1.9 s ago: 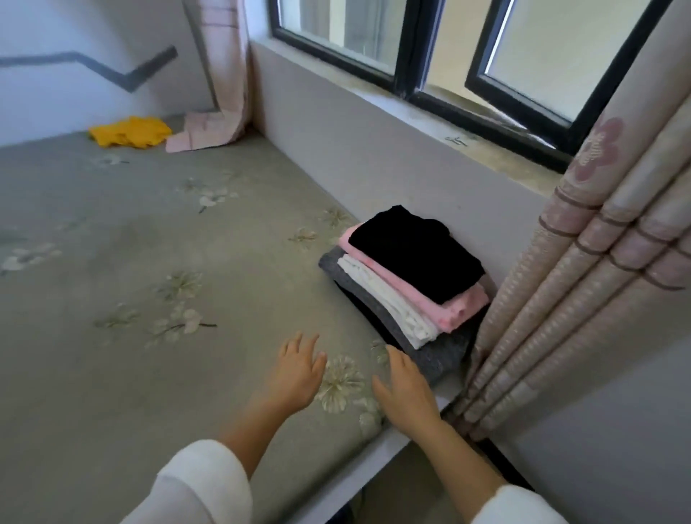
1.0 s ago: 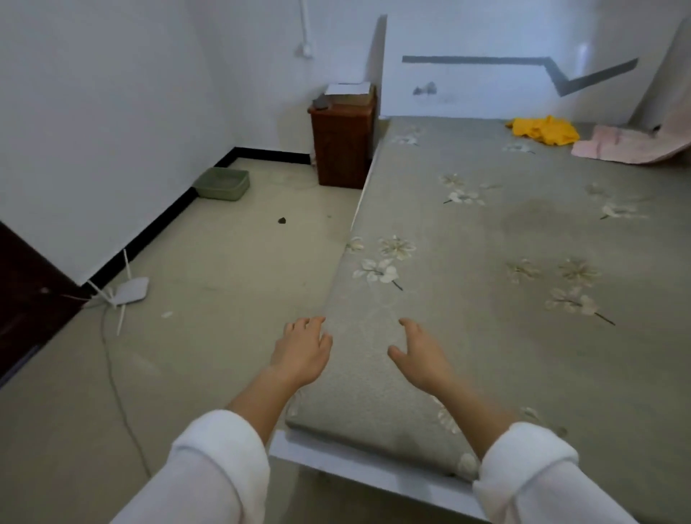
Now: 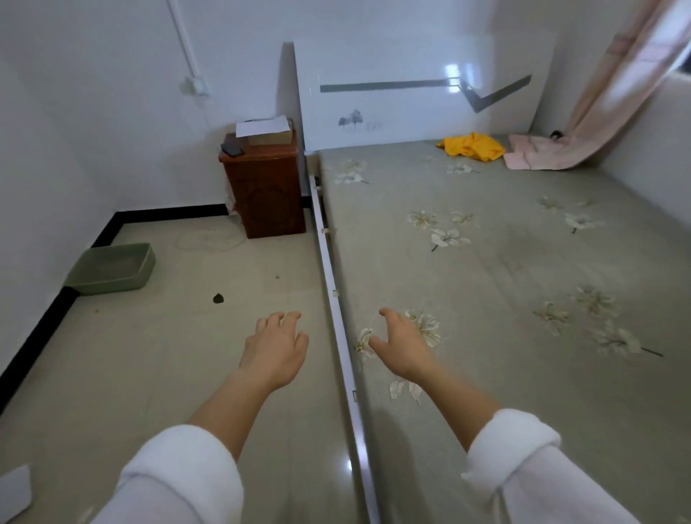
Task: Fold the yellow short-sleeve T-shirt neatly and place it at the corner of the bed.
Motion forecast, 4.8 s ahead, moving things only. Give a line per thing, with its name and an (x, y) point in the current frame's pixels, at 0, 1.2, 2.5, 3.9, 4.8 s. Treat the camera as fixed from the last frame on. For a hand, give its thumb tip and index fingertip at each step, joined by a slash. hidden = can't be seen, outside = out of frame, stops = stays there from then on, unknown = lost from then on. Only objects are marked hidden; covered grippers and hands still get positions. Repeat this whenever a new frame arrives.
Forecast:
yellow short-sleeve T-shirt: (473, 146) (473, 146) (473, 146) (440, 160) (377, 152)
left hand: (301, 326)/(296, 308) (333, 129)/(335, 127) (400, 155)/(404, 152) (404, 157)/(409, 153) (364, 154)/(366, 158)
right hand: (371, 335)/(382, 309) (363, 146)/(377, 144) (406, 162)/(417, 163) (415, 168)/(420, 167) (374, 144)/(373, 145)

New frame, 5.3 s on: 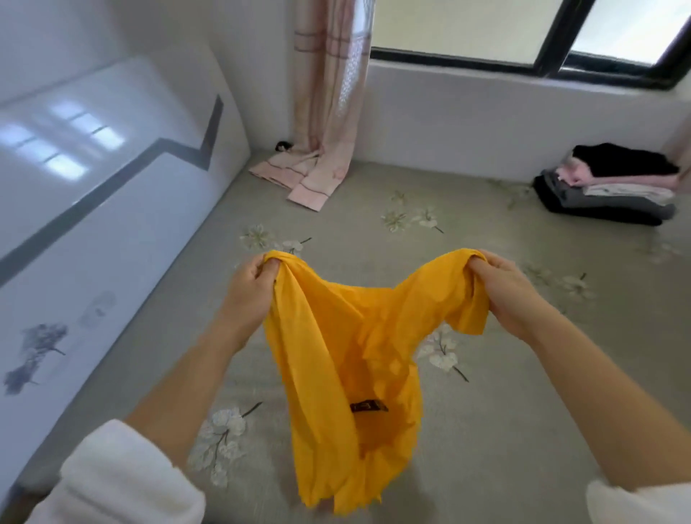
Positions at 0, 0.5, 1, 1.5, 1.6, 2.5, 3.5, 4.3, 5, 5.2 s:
yellow short-sleeve T-shirt: (351, 367) (413, 331) (422, 317) (456, 313) (467, 317) (438, 227) (376, 344) (378, 364) (374, 372) (369, 374)
left hand: (275, 253)/(286, 270) (259, 207)/(278, 218) (402, 413)/(384, 414) (386, 365)/(390, 368) (375, 355)/(381, 367) (293, 150)/(302, 154) (257, 443)/(260, 420) (400, 498)/(412, 481) outside/(427, 508) outside
right hand: (463, 258)/(448, 261) (554, 232)/(543, 245) (466, 182)/(451, 197) (529, 163)/(512, 173) (565, 165)/(552, 172) (622, 179)/(596, 173) (499, 420)/(491, 416) (498, 470)/(507, 467) (428, 422)/(430, 400) (416, 441)/(419, 414)

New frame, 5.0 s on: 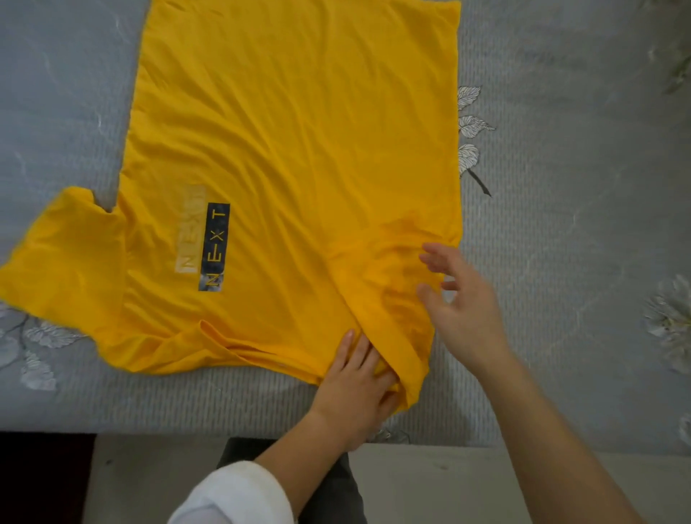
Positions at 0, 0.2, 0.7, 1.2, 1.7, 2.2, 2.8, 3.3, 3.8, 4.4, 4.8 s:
yellow short-sleeve T-shirt: (292, 189) (299, 193) (291, 182) (273, 197) (268, 193) (279, 196) (291, 201) (305, 234) (309, 238) (322, 182) (321, 185)
left hand: (394, 409)/(395, 382) (396, 421)/(395, 405) (203, 365)/(189, 315) (32, 321)/(40, 325) outside (177, 360)/(193, 301) (161, 398)/(212, 343) (154, 395)/(182, 412) (157, 221)/(173, 235) (222, 101)/(208, 65) (286, 140)/(282, 111)
right hand: (413, 278)/(421, 239) (387, 300)/(395, 257) (264, 364)/(261, 329) (179, 340)/(185, 295) (152, 374)/(169, 286) (265, 340)/(281, 297) (393, 404)/(379, 341) (414, 380)/(390, 380) (443, 245)/(441, 255) (421, 109)/(435, 88) (378, 118)/(383, 85)

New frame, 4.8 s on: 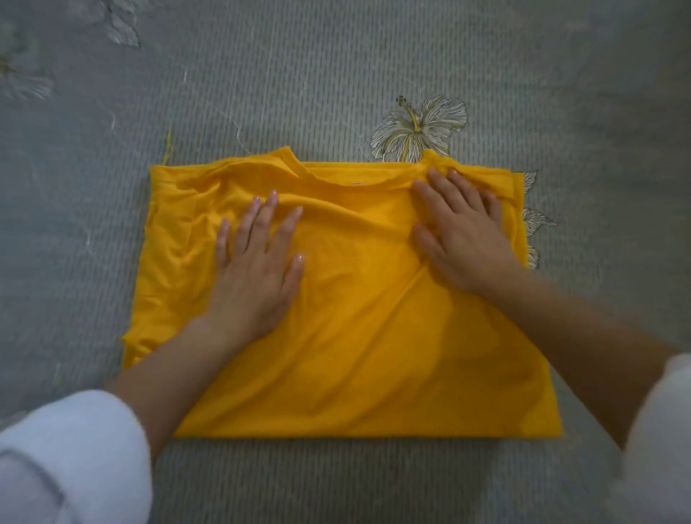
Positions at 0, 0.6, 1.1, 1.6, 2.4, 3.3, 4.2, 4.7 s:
yellow short-sleeve T-shirt: (343, 303) (341, 292) (345, 293) (325, 350) (305, 333) (196, 339) (212, 463) (245, 433)
left hand: (301, 256)/(296, 215) (287, 294)/(272, 246) (135, 391)/(83, 391) (259, 437)/(216, 403) (443, 468)/(468, 457) (93, 485)/(108, 474) (129, 488)/(101, 446) (92, 425)/(86, 379)
right hand: (413, 221)/(418, 178) (465, 287)/(472, 233) (502, 361)/(531, 342) (530, 380)/(529, 397) (464, 266)/(463, 246) (263, 259)/(286, 224) (253, 390)/(263, 414) (274, 298)/(246, 254)

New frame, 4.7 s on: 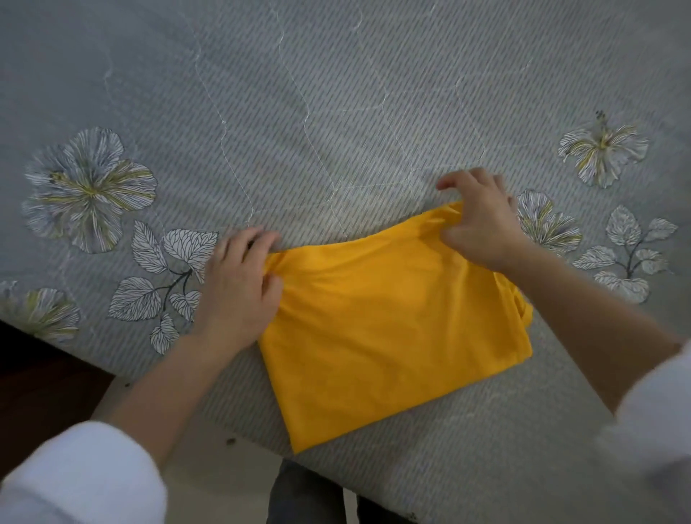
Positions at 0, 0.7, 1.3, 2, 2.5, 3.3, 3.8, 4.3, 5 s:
yellow short-sleeve T-shirt: (389, 324) (395, 344) outside hidden hidden outside outside outside outside
left hand: (278, 267)/(273, 231) (343, 307)/(331, 306) outside unknown
right hand: (447, 233)/(435, 188) (498, 298)/(507, 295) outside unknown

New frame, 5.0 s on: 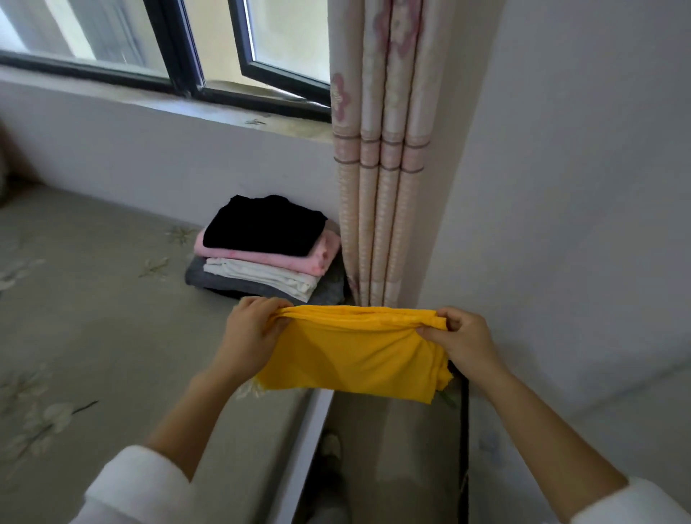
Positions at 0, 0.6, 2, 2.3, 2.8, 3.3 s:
yellow short-sleeve T-shirt: (354, 349) (261, 202) (264, 216) (260, 210) (267, 223) (267, 223)
left hand: (286, 319)/(289, 309) (207, 176)/(212, 179) (207, 211)/(206, 216) (197, 214)/(196, 219) (255, 214)/(246, 207) (259, 230)/(246, 224)
right hand: (416, 330)/(420, 324) (302, 195)/(301, 189) (286, 242)/(279, 224) (290, 230)/(283, 223) (281, 231)/(298, 214) (288, 235)/(303, 221)

